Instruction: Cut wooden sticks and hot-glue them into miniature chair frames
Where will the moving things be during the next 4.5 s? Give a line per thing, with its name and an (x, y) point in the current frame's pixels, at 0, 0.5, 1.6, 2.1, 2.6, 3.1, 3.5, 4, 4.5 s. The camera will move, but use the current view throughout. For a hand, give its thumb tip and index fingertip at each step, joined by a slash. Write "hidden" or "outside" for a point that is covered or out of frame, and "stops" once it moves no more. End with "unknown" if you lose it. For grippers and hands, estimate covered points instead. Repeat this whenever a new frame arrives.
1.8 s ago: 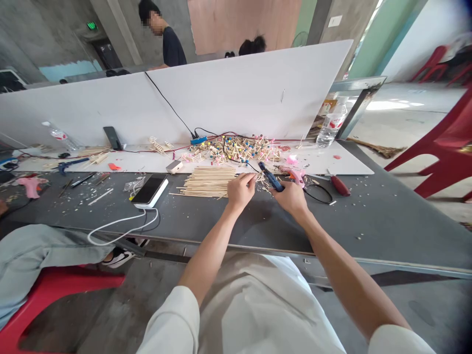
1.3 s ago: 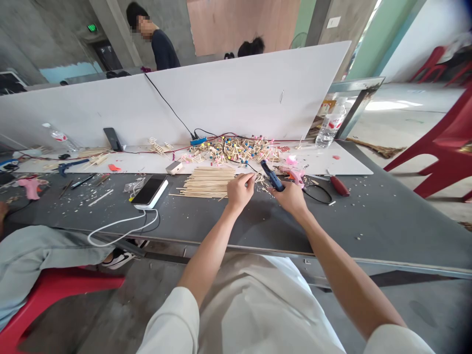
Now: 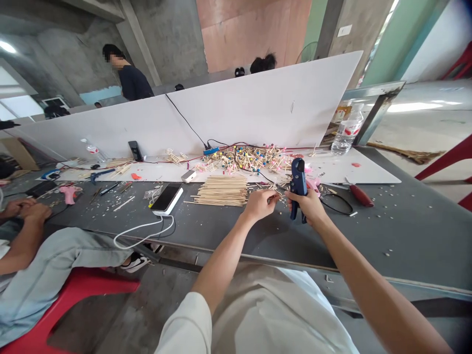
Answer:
blue-handled cutting pliers: (298, 184) (303, 182) (294, 182) (289, 184) (284, 189) stops
thin wooden stick: (280, 194) (281, 195) (272, 182) (271, 183) (270, 185) stops
left hand: (279, 198)/(280, 200) (280, 197)/(277, 200) (269, 183)/(266, 191) (271, 185)/(268, 189) (271, 187)/(272, 190) (270, 187)/(271, 192) (270, 186)/(271, 194) (269, 187)/(272, 192) (270, 188)/(270, 196)

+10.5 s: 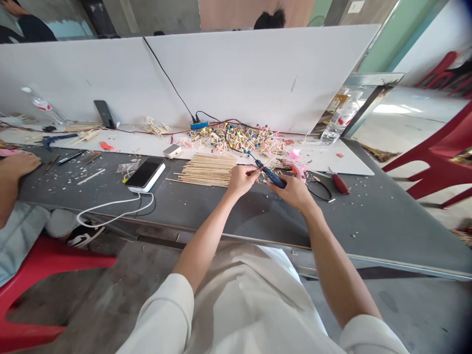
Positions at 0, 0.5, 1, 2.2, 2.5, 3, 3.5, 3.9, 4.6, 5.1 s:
left hand: (261, 170)/(258, 181) (262, 171)/(258, 182) (261, 171)/(257, 181) (264, 168)/(263, 170) (265, 169)/(264, 172) (265, 169)/(265, 172) (265, 170)/(264, 173) stops

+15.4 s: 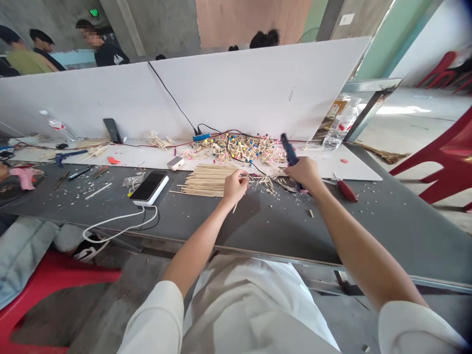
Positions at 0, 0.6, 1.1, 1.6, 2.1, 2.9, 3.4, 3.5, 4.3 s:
blue-handled cutting pliers: (291, 155) (267, 168) (276, 168) (261, 175) (261, 179) (287, 166) (291, 164) (293, 164) (289, 166)
thin wooden stick: (237, 200) (237, 202) (247, 202) (251, 204) (244, 184) (249, 178) (261, 182) (263, 182) (264, 190)
left hand: (248, 178)/(249, 177) (247, 179)/(247, 178) (248, 179)/(249, 177) (256, 181)/(254, 179) (235, 169)/(230, 168) (243, 173)/(239, 171) (258, 183)/(256, 183) (261, 185)/(258, 186) (265, 195)/(261, 198)
right hand: (287, 171)/(290, 169) (272, 182)/(276, 178) (273, 181)/(276, 180) (252, 186)/(256, 184) (254, 193)/(259, 189) (273, 172)/(279, 174) (275, 171)/(280, 172) (275, 170)/(281, 171) (270, 173)/(279, 172)

